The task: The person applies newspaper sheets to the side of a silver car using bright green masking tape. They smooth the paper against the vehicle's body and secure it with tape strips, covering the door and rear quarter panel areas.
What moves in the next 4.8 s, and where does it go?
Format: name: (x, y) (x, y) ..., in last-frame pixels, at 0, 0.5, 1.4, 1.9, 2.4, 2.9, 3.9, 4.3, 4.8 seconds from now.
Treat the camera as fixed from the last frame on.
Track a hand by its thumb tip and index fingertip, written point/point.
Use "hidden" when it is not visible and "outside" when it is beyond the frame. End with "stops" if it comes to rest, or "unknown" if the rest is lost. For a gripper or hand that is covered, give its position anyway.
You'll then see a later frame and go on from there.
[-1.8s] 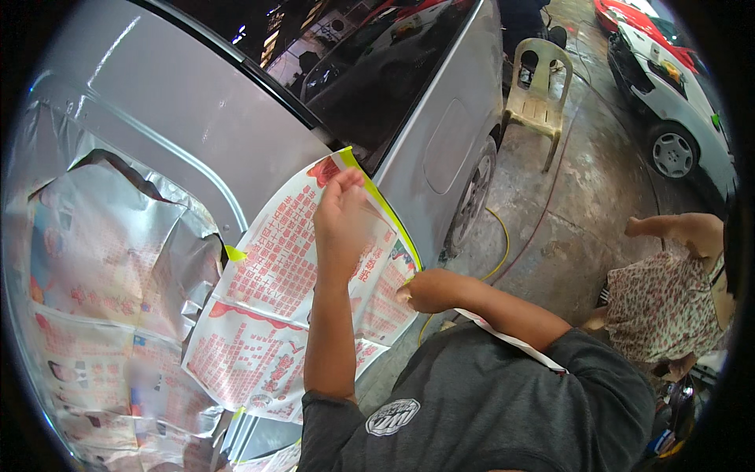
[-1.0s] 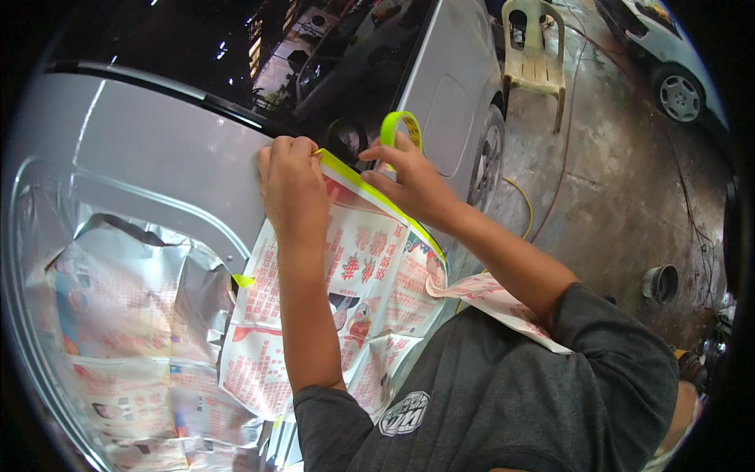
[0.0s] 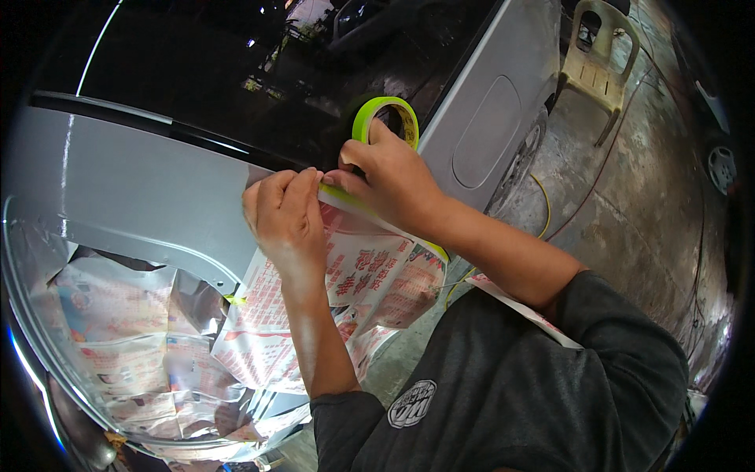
roll of bright green masking tape: (386, 125) (385, 123) (421, 207) (418, 208) (425, 210) (426, 209) (457, 179) (437, 214) (507, 388)
red-print newspaper sheet with round emblem and blue patch: (521, 309) (527, 308) (561, 312) (557, 324) (557, 337) (541, 345) (610, 316) (557, 311) (500, 346)
left hand: (316, 178)/(312, 173) (311, 171)/(294, 170) (309, 202)/(289, 187) (306, 192)/(299, 187) (358, 221)/(354, 211) (361, 226)/(356, 199) (596, 321)/(596, 297) (619, 324)/(629, 313) (508, 375)/(503, 370)
right hand: (334, 184)/(348, 168) (343, 182)/(348, 170) (397, 246)/(381, 219) (390, 244)/(377, 211) (394, 251)/(387, 213) (397, 249)/(390, 212) (447, 190)/(429, 171) (437, 229)/(418, 232) (525, 405)/(510, 409)

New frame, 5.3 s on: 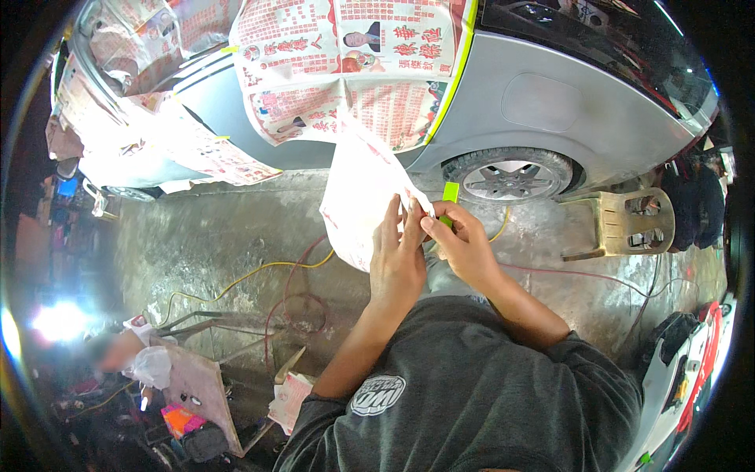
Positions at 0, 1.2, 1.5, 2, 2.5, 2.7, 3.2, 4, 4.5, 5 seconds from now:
roll of bright green masking tape: (449, 201) (552, 167) (586, 185) (609, 186) (603, 213) (581, 178) (493, 141) (391, 244) (348, 300) (363, 253)
red-print newspaper sheet with round emblem and blue patch: (366, 201) (453, 202) (506, 230) (515, 245) (484, 221) (469, 220) (340, 223) (341, 234) (314, 222) (304, 239)
left hand: (415, 241)/(414, 199) outside/(485, 452) (435, 267)/(393, 184) (437, 177)/(447, 170) (419, 198)/(415, 183) (374, 223)/(383, 209) (218, 213)/(212, 200) (325, 257)/(331, 245) (300, 268)/(298, 261) (317, 262)/(315, 263)
right hand: (424, 224)/(419, 218) (561, 200)/(551, 173) (617, 227)/(606, 208) (626, 223)/(614, 194) (561, 201)/(578, 184) (546, 176)/(558, 150) (471, 161)/(468, 157) (374, 265)/(351, 261) (342, 327)/(326, 311) (339, 287)/(326, 258)

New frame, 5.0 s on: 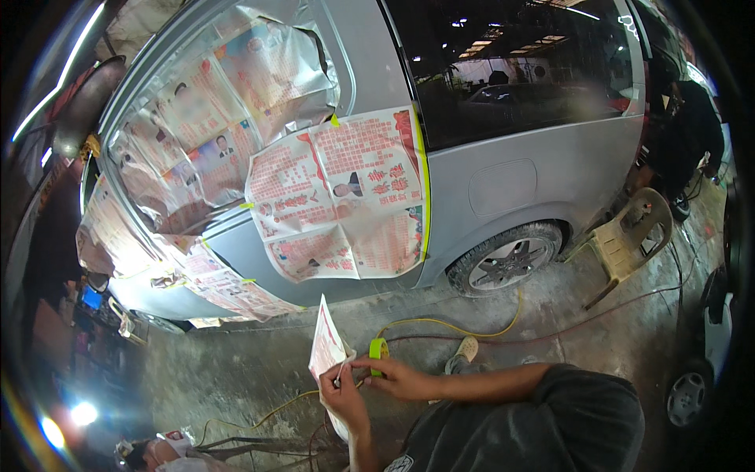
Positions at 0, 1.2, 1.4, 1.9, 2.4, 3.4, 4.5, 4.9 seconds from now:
roll of bright green masking tape: (379, 355) (451, 209) (451, 181) (466, 217) (452, 204) (452, 87) outside outside
red-print newspaper sheet with round emblem and blue patch: (330, 352) (339, 306) (323, 276) (336, 125) (357, 100) (359, 80) (351, 75) (347, 73)
left hand: (343, 367)/(342, 369) (195, 359)/(197, 357) (139, 273)/(140, 275) outside outside outside outside outside
right hand: (364, 384)/(350, 364) (439, 218)/(431, 215) (435, 200)/(429, 198) (458, 207)/(453, 212) (447, 186)/(443, 192) (443, 100)/(455, 79) outside outside

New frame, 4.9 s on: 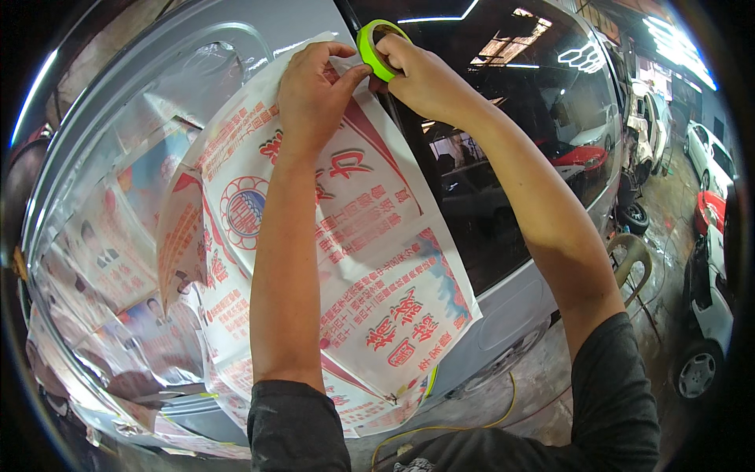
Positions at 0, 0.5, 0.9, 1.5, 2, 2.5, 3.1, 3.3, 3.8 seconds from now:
roll of bright green masking tape: (383, 48) (385, 47) (388, 43) (382, 42) (373, 111) (405, 150) (413, 148) (414, 148) (423, 158)
red-print newspaper sheet with round emblem and blue patch: (330, 236) (324, 231) (328, 235) (331, 242) (331, 255) (328, 239) (327, 239) (329, 240) (341, 249)
left hand: (364, 68)/(348, 54) (360, 66)/(349, 61) (358, 65)/(346, 59) (353, 54)/(339, 43) (336, 62)/(330, 62) (329, 33)/(319, 33) (323, 31)/(312, 30) (325, 34)/(315, 27) (359, 121)/(366, 86)
right hand: (392, 78)/(384, 60) (384, 79)/(371, 58) (386, 75)/(373, 54) (373, 67)/(374, 55) (359, 162)/(351, 114) (398, 121)/(382, 104) (390, 116)/(374, 109) (389, 116)/(376, 106) (422, 157)/(417, 134)

